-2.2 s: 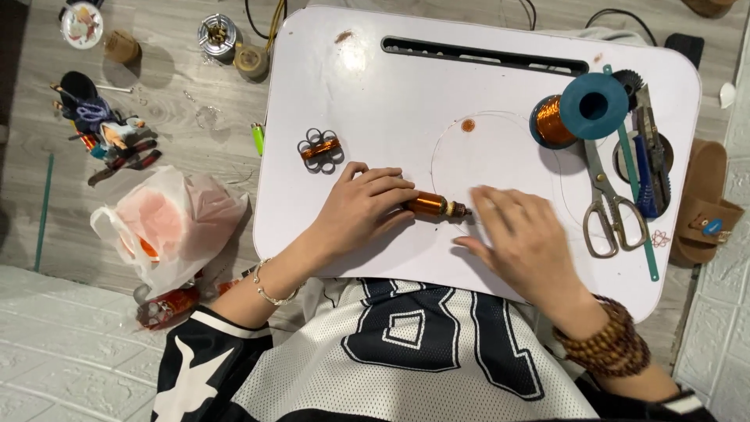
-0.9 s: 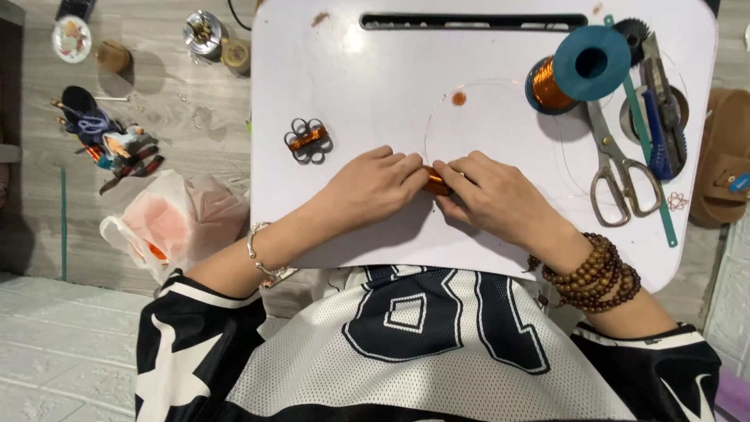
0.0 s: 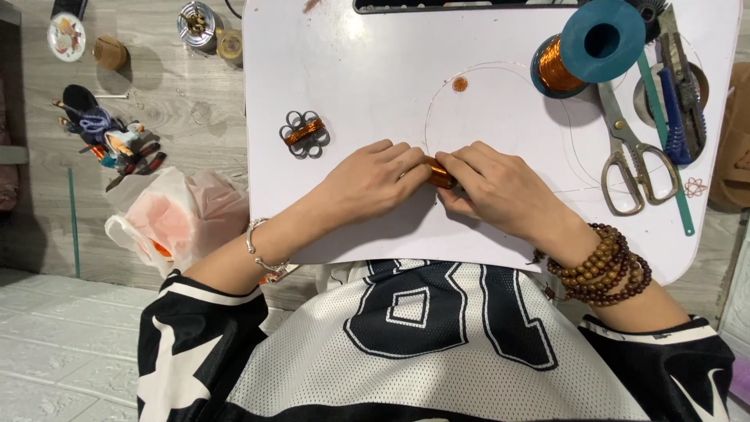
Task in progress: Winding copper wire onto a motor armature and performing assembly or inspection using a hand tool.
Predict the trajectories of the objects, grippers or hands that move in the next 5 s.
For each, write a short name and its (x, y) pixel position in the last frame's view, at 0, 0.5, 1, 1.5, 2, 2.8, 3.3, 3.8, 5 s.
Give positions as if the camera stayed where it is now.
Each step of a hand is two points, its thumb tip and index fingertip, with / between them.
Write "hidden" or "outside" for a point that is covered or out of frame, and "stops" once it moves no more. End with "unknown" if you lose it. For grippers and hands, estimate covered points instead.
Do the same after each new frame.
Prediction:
copper-wound motor armature: (437, 173) (441, 179) (440, 180) (440, 179) (431, 174) (431, 169) (433, 168) (441, 165) (457, 126)
loose strand of thin copper wire: hidden hidden hidden hidden hidden (335, 159) (334, 196) (317, 181) (312, 163)
left hand: (423, 172)/(419, 167) (427, 171)/(423, 158) (425, 177)/(424, 167) (416, 189)/(429, 177) (406, 183)/(398, 177) (253, 104)/(209, 76) (253, 135)/(253, 101) (437, 180)/(438, 169) (433, 196)/(432, 190)
right hand: (440, 184)/(444, 158) (438, 187)/(445, 163) (440, 193)/(444, 166) (440, 189)/(443, 164) (441, 184)/(443, 160) (443, 181)/(441, 151) (446, 178)/(445, 154) (449, 180)/(449, 148) (450, 129)/(452, 114)

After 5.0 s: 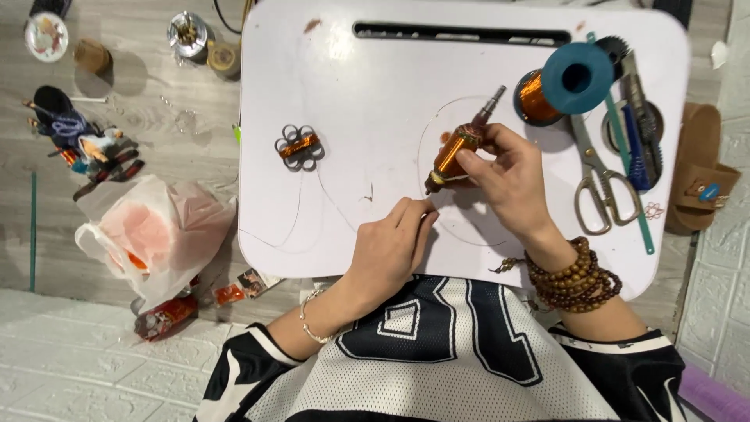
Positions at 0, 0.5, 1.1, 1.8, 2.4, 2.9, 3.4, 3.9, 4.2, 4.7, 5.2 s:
copper-wound motor armature: (458, 149) (477, 159) (473, 173) (456, 168) (438, 167) (436, 171) (438, 175) (441, 182) (436, 181) (443, 190) (444, 197)
loose strand of thin copper wire: (316, 178) (352, 178) (388, 105) (392, 84) (416, 88) (411, 86) (394, 95) (389, 105) (387, 100) (388, 101) (399, 106)
left hand: (433, 213)/(432, 208) (438, 204)/(435, 195) (435, 195)/(432, 192) (451, 203)/(437, 145) (429, 191)/(426, 151) (424, 191)/(421, 155) (427, 195)/(423, 157) (429, 201)/(429, 164) (428, 202)/(422, 165) (433, 214)/(431, 177) (430, 217)/(436, 188)
right hand: (452, 151)/(453, 137) (477, 152)/(480, 142) (457, 177)/(478, 165) (448, 176)/(462, 159) (499, 151)/(497, 137) (462, 169)/(461, 164) (469, 170)/(471, 170) (488, 173)/(493, 170) (519, 155)/(515, 147) (496, 191)/(490, 181) (504, 224)/(502, 219)

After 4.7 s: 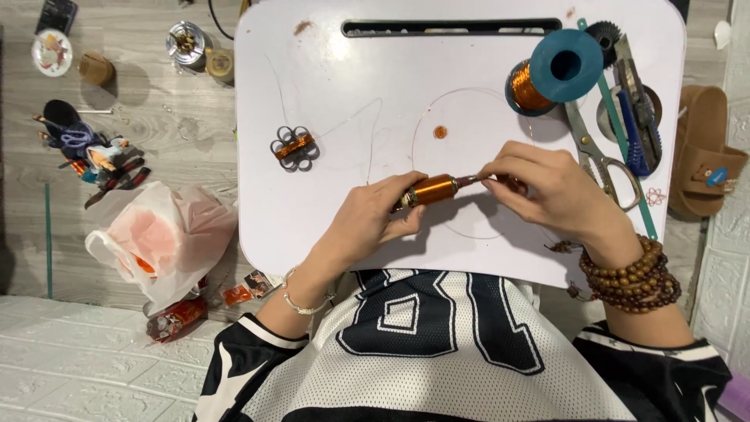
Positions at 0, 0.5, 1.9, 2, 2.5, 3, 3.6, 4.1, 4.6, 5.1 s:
copper-wound motor armature: (435, 189) (435, 196) (446, 194) (447, 192) (460, 173) (482, 143) (478, 134) stops
loose strand of thin copper wire: (377, 102) (388, 107) (408, 125) (382, 146) (390, 185) (369, 174) (433, 187) (436, 185) (447, 185) (451, 191)
left hand: (426, 213)/(424, 176) (423, 216)/(429, 186) (429, 214)/(430, 174) (422, 209)/(422, 167) (375, 184)/(370, 186) (373, 176)/(371, 173) (432, 179)/(437, 183) (433, 183)/(440, 192) (445, 193)/(452, 200) (436, 196)/(441, 203)
right hand: (489, 188)/(483, 178) (499, 221)/(496, 216) (487, 199)/(473, 184) (488, 197)/(473, 183) (493, 180)/(488, 166) (516, 161)/(522, 136) (455, 176)/(444, 172) (451, 184)/(448, 182) (460, 184)/(456, 185) (510, 157)/(509, 152)

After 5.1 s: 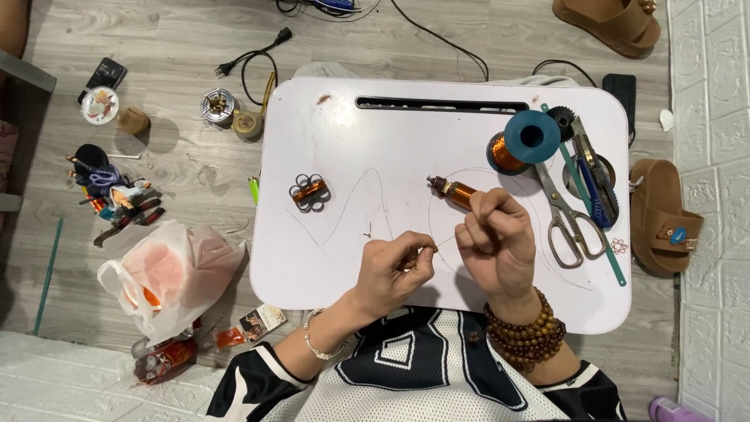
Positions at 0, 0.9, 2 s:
left hand: (430, 246)/(435, 253) (424, 250)/(430, 255) (423, 239)/(429, 235)
right hand: (489, 216)/(488, 212) (542, 192)/(540, 184) (477, 215)/(460, 195)

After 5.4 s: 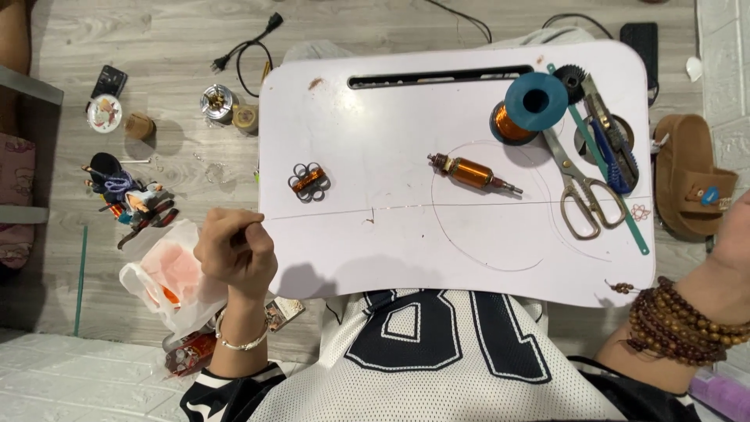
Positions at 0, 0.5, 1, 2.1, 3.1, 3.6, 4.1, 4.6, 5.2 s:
loose strand of thin copper wire: (480, 204) (480, 206) (473, 156) (461, 81) (443, 99) (448, 112) (447, 113) (445, 105) (442, 69)
left hand: (251, 215)/(259, 214) (236, 216)/(243, 216) (269, 153)/(271, 152) (256, 91)/(259, 95) (247, 113)/(253, 120) (246, 119)/(253, 125) (243, 117)/(249, 125) (236, 107)/(243, 113) (222, 93)/(230, 99)

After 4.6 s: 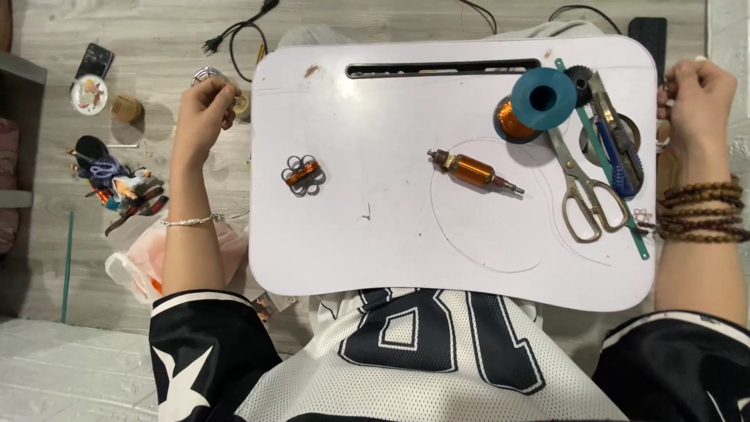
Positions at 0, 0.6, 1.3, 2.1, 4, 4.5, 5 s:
loose strand of thin copper wire: (451, 91) (450, 53) (441, 48) (384, 105) hidden hidden hidden
left hand: (232, 89)/(238, 95) (216, 74)/(225, 80) (223, 96)/(233, 103) (229, 92)/(233, 91) unknown
right hand: (684, 63)/(668, 75) (680, 47)/(663, 56) (677, 53)/(666, 59) (542, 164)/(556, 153) unknown

